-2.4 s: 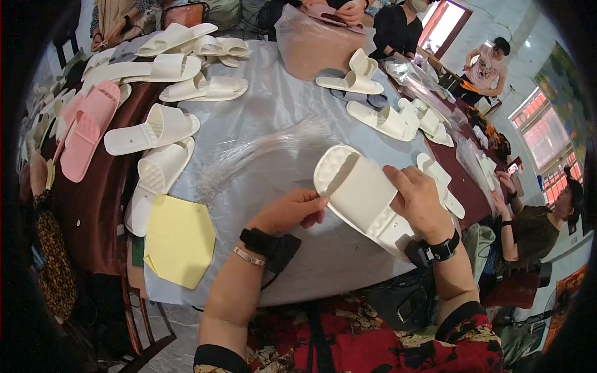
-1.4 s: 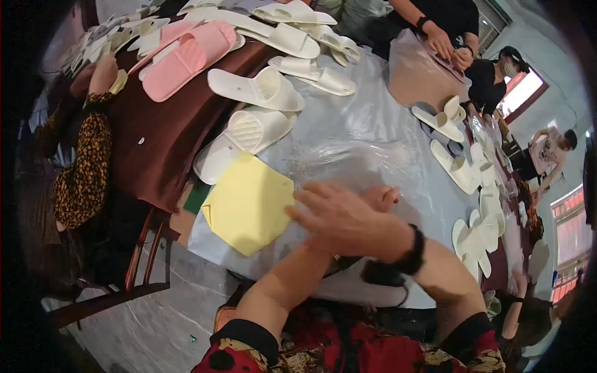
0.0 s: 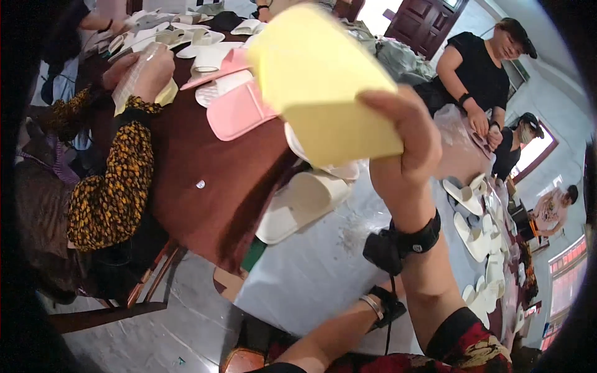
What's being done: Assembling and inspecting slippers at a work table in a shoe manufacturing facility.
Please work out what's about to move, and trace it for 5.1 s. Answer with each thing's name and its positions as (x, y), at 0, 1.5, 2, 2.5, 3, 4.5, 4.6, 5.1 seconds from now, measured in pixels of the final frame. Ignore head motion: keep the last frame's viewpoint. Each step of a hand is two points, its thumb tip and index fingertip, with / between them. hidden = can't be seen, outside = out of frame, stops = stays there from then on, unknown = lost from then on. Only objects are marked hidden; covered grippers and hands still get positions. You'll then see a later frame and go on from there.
white slipper: (322, 160) (473, 171) (438, 281) (444, 284) (432, 308) (460, 318) (465, 316) (458, 313)
white slipper: (303, 205) (443, 261) (399, 318) (399, 318) (417, 311) (521, 326) stops
left hand: (513, 339)/(512, 336) (398, 247)/(401, 248) (398, 251)/(395, 250) (404, 290)/(412, 275) (399, 278)/(396, 270) (395, 276)/(387, 268) (395, 275)/(387, 267) (392, 280)/(379, 273)
right hand: (366, 126)/(362, 95) (469, 215)/(481, 192) (426, 314)/(444, 295) (416, 295)/(427, 279) (415, 342)/(424, 335) (430, 328)/(439, 321) (438, 329)/(447, 323) (452, 326)/(454, 317)

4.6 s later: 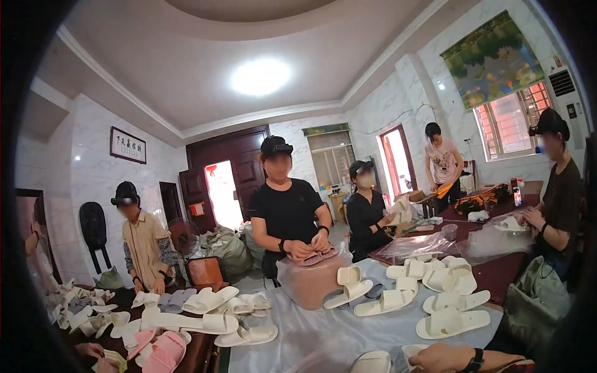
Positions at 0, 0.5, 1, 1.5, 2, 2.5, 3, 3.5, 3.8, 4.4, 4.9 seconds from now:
white slipper: (415, 356) (402, 363) outside outside outside (390, 369) stops
white slipper: (371, 365) (371, 365) (371, 365) (371, 365) outside outside outside outside outside outside outside
left hand: outside outside outside (341, 363)/(338, 364) outside outside outside outside outside outside outside
right hand: outside/(422, 366) (423, 366)/(422, 357) outside outside outside/(405, 366) outside outside outside outside outside outside

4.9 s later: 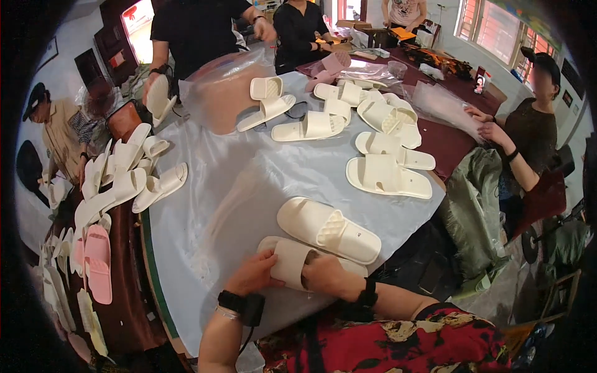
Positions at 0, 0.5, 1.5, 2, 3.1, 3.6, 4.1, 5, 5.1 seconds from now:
white slipper: (328, 229) (328, 229) (328, 229) (328, 229) (328, 229) (330, 220) (337, 220) stops
white slipper: (306, 265) (309, 265) (309, 265) (310, 266) (302, 261) (324, 271) stops
left hand: (277, 255)/(286, 250) (287, 262)/(293, 254) (283, 262)/(294, 257) (282, 265)/(294, 260) (275, 231)/(274, 230) (300, 226)/(297, 226) (311, 226)/(308, 228) (313, 219)/(312, 222) (314, 219)/(312, 221)
right hand: (306, 276)/(309, 274) (308, 266)/(309, 261) (312, 271)/(309, 266) (313, 272)/(307, 267) (318, 264)/(314, 259) (357, 234)/(355, 229) (336, 227)/(338, 228) (331, 224)/(331, 224) (331, 224)/(332, 224)

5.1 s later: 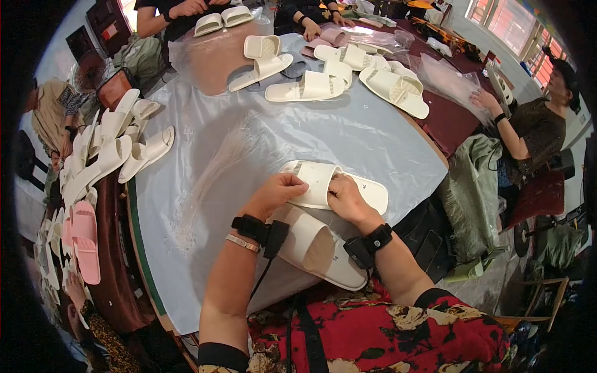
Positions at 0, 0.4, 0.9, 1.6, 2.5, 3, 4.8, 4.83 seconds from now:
white slipper: (332, 187) (332, 188) (332, 187) (323, 192) (347, 199) (325, 203) (315, 198) (315, 198)
bundle of clear plastic bags: hidden hidden hidden hidden (51, 266) (51, 266) (207, 244) (207, 244)
left hand: (307, 187)/(304, 189) (307, 188)/(304, 190) (299, 191)/(297, 192) (282, 213)/(279, 211) (282, 206)/(281, 205) (280, 197)/(277, 197) (276, 205)/(272, 195) (278, 206)/(274, 196)
right hand: (325, 193)/(325, 193) (324, 193)/(324, 193) (326, 192)/(327, 193) (336, 191)/(337, 189) (312, 179)/(315, 179) (304, 175)/(305, 174) (302, 202)/(300, 200) (303, 202)/(301, 200)

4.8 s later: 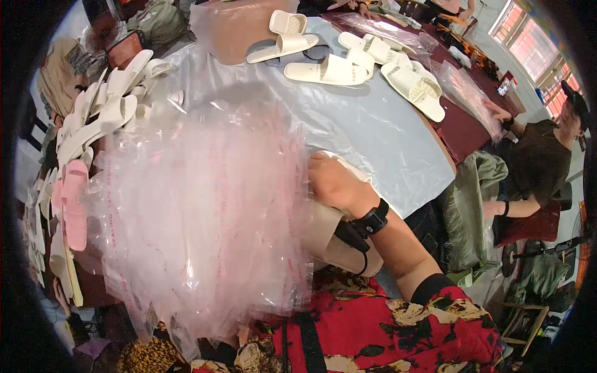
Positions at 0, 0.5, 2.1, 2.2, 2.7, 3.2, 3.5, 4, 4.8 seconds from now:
bundle of clear plastic bags: (203, 216) (185, 213) (167, 200) (169, 201) (145, 159) (151, 183) (143, 169) (222, 30) (456, 84)
left hand: (282, 186)/(279, 175) (287, 193)/(285, 183) (290, 161)/(288, 151) (256, 166)/(253, 157) (249, 173)/(245, 165) (258, 183)/(255, 175) (265, 174)/(263, 166) (285, 174)/(284, 171) (272, 177)/(272, 175)
right hand: (312, 185)/(310, 182) (325, 152)/(325, 146) (220, 277)/(180, 238) (237, 275)/(192, 231) (177, 285)/(106, 244) (208, 224)/(189, 212) (205, 199)/(200, 195) (301, 86)/(281, 82) (438, 134)/(434, 119)

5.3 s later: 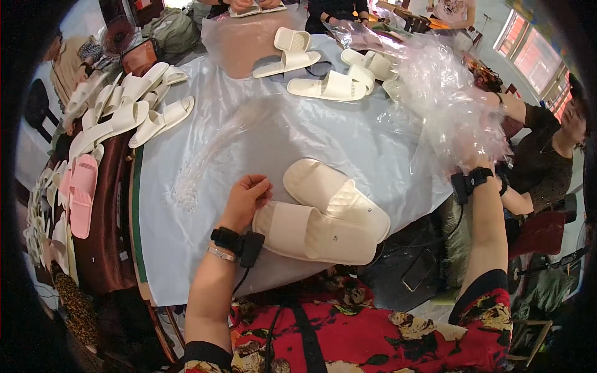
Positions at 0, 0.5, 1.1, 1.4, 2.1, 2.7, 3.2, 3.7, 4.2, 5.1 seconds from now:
white slipper: (336, 196) (336, 196) (336, 196) (336, 196) (324, 194) (442, 68) (470, 91) hidden hidden hidden
white slipper: (314, 234) (314, 234) (314, 234) (314, 234) (302, 237) (399, 79) (418, 69) hidden hidden hidden
bundle of clear plastic bags: (448, 103) (463, 92) (482, 103) stops
single clear plastic bag: hidden (426, 194) (429, 170) (403, 107) hidden hidden hidden hidden hidden hidden
white slipper: hidden hidden hidden hidden (97, 177) (97, 177) (97, 177) (97, 177) (97, 177) (74, 147)
left hand: (266, 181)/(266, 178) (140, 165)/(145, 167) (217, 171)/(216, 172) (217, 180)/(217, 180) (224, 186)/(223, 188) (232, 187)/(231, 189) (234, 187)/(232, 189) (272, 203)/(275, 199) (161, 195)/(160, 192) (63, 158)/(60, 152)
right hand: (443, 148)/(443, 125) (458, 138)/(463, 111) (423, 182)/(422, 168) (413, 137)/(414, 114) (320, 225)/(316, 185) (418, 81)/(421, 56) (313, 224)/(315, 215) (278, 216)/(277, 203) (299, 225)/(302, 223) (299, 236)/(303, 233)

